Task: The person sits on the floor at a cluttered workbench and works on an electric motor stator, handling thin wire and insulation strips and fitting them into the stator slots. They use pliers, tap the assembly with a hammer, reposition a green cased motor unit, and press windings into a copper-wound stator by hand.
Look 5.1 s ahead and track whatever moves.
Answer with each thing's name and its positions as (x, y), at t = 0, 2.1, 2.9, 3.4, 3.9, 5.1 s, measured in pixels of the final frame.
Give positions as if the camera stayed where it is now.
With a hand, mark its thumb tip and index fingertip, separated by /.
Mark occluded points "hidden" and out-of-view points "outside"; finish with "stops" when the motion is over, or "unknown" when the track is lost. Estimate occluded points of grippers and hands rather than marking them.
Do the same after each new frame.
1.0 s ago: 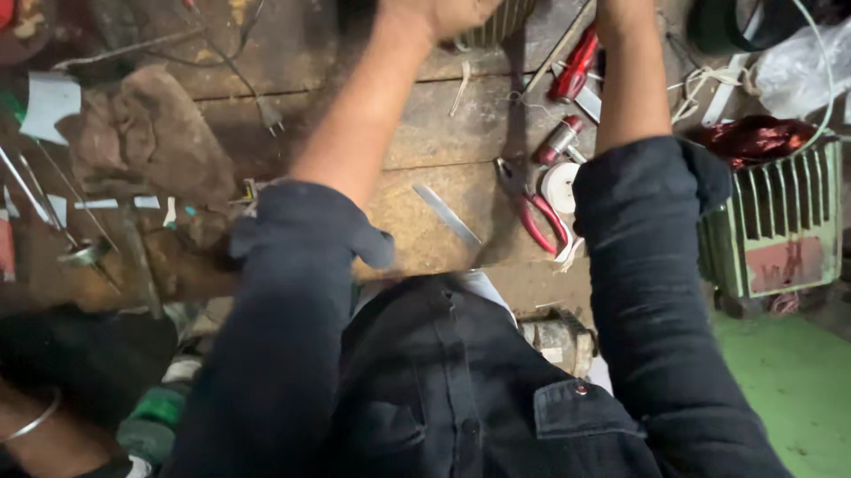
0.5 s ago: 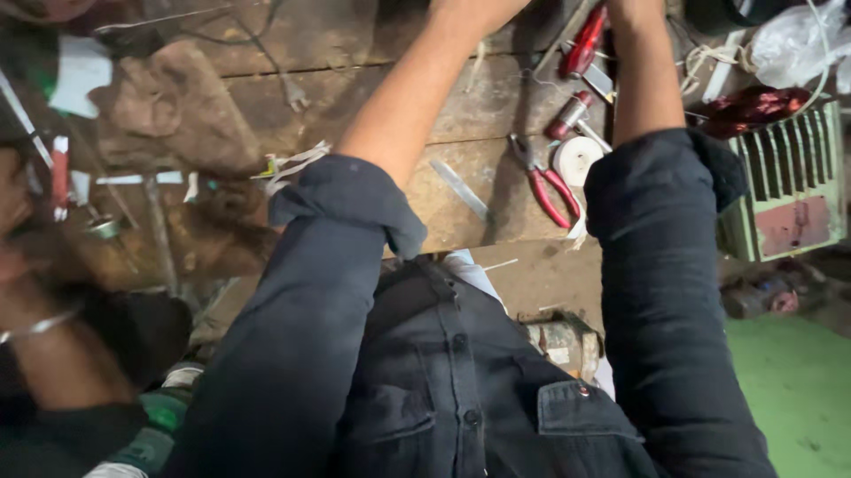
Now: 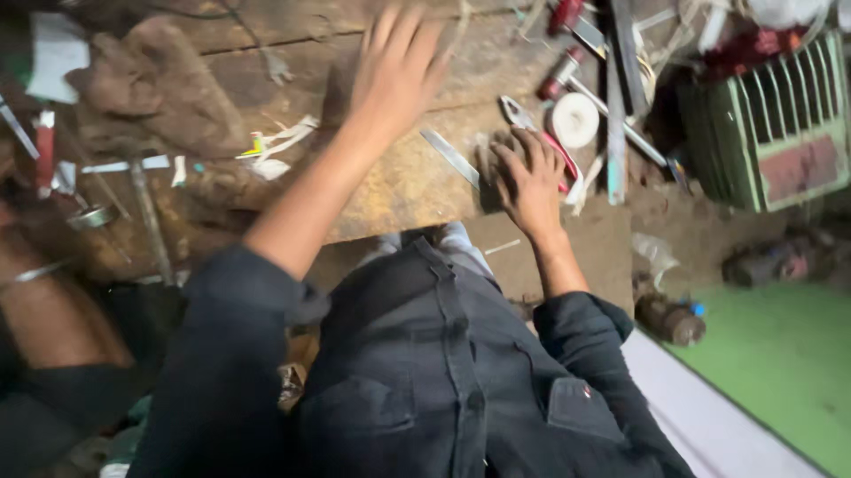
brown cloth rag: (157, 90) hidden hidden (470, 208) (458, 233) (378, 161)
right hand: (494, 162)/(495, 126) (531, 160)/(541, 139) (498, 208)/(503, 184) (482, 208)/(507, 168) (543, 240)/(559, 241) (472, 227)/(472, 207)

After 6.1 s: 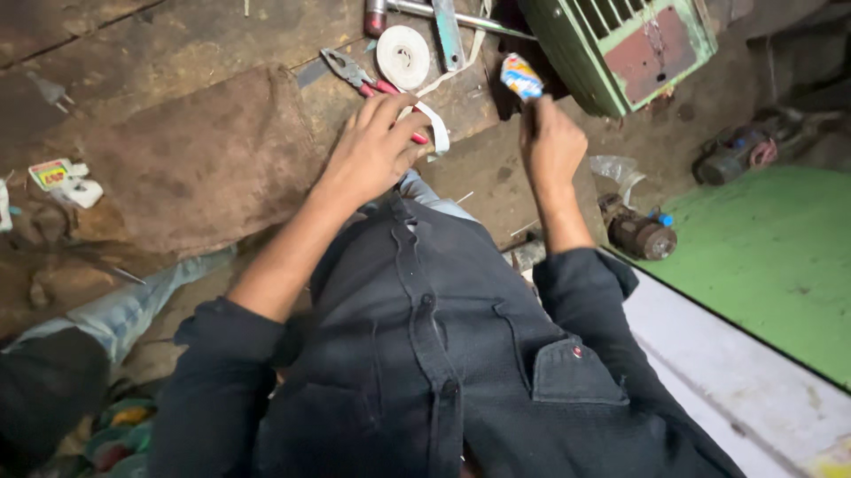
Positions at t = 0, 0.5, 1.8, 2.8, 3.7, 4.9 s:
blue, orange and white plastic packet: (521, 77) (344, 93) (296, 160) (273, 191) (260, 215) (282, 229)
left hand: (420, 153)/(424, 118) (350, 111)/(326, 86) (286, 171)/(263, 149) (275, 228)/(297, 207) (248, 270)/(252, 252) (236, 266)/(248, 256)
right hand: (522, 102)/(532, 98) (398, 112)/(381, 67) (293, 180)/(291, 147) (262, 187)/(264, 155) (271, 209)/(269, 172) (307, 218)/(304, 203)

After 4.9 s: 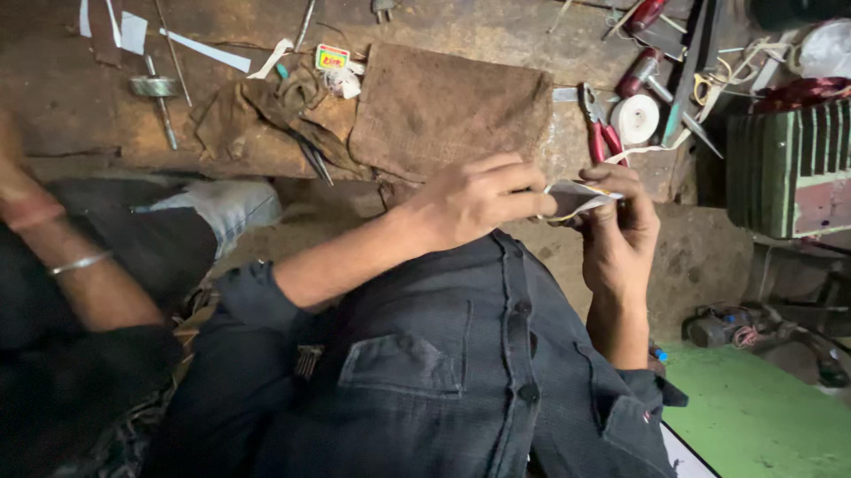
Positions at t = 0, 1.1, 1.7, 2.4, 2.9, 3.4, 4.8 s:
blue, orange and white plastic packet: (576, 199) outside outside outside outside outside (605, 219)
left hand: (519, 210)/(548, 206) (493, 217)/(492, 205) (481, 206)/(480, 197) (481, 199)/(481, 190) (486, 206)/(489, 193) (465, 181)/(463, 174) (604, 201)/(619, 192)
right hand: (587, 201)/(588, 188) outside unknown

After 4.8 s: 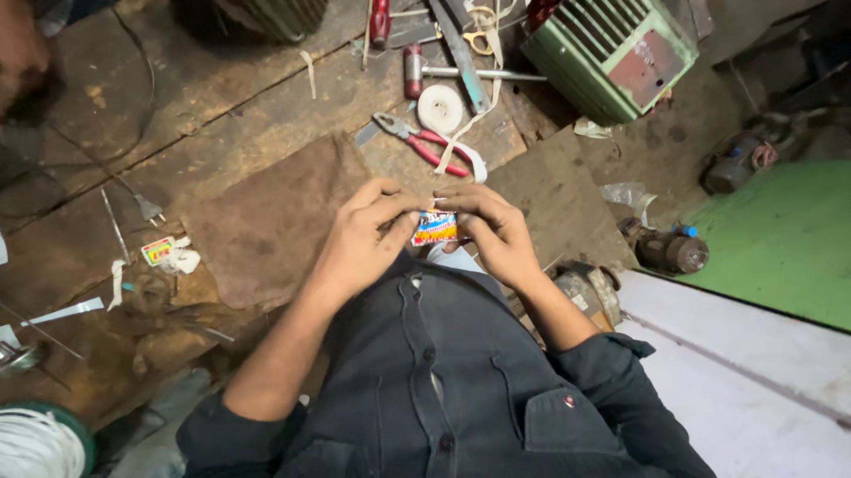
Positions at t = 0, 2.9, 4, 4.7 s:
green finned motor stator with copper windings: (612, 56) (631, 68) (558, 226) (215, 323)
blue, orange and white plastic packet: (435, 227) hidden hidden outside
left hand: (414, 220)/(423, 202) (639, 2)/(592, 2) (543, 201)/(508, 211) (193, 366)/(195, 368)
right hand: (469, 221)/(445, 207) (652, 119)/(627, 111) (624, 239)/(606, 236) (314, 226)/(304, 221)

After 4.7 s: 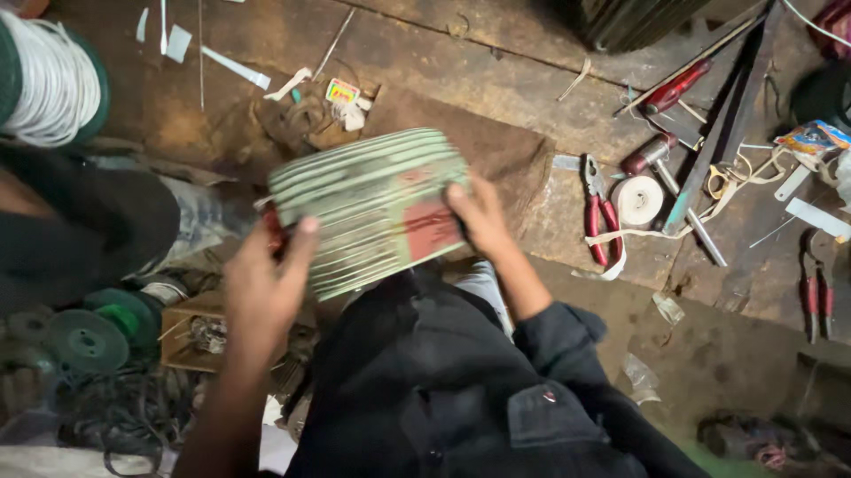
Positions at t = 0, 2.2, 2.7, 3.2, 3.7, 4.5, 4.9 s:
green finned motor stator with copper windings: (370, 212) (413, 166) (425, 157) (448, 156) (463, 155) (452, 176) (456, 153)
left hand: (319, 224)/(304, 219) (347, 198)/(332, 151) (369, 175)/(356, 97) unknown
right hand: (460, 196)/(449, 182) (377, 86)/(396, 35) unknown

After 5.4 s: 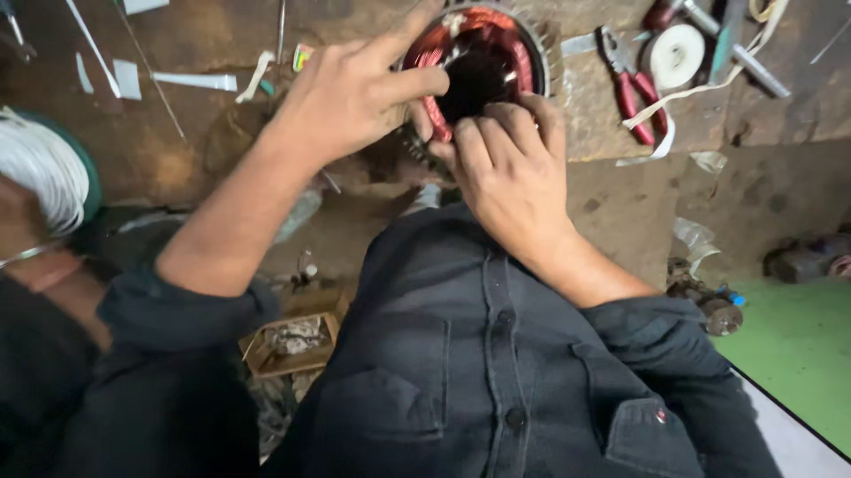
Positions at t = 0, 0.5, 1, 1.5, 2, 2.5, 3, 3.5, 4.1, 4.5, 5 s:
green finned motor stator with copper windings: (479, 77) (475, 92) (477, 99) (482, 104) (461, 94) (463, 85) (474, 73) (455, 77) (470, 91) (469, 84) hidden
red-handled screwdriver: outside outside outside outside outside outside outside outside (620, 40) (717, 91) (707, 106)
left hand: (410, 105)/(434, 87) (465, 85)/(490, 37) (525, 65)/(529, 51) (473, 142)/(482, 94) (428, 150)/(452, 132) (429, 135)/(435, 104) (531, 89)/(479, 13) (493, 69)/(482, 4) (457, 151)/(429, 105) (461, 159)/(431, 105) unknown
right hand: (445, 148)/(466, 126) (518, 119)/(554, 68) (510, 107)/(534, 85) (576, 120)/(589, 87) (529, 159)/(539, 132) outside outside outside (606, 47)/(590, 45) outside outside/(737, 67)

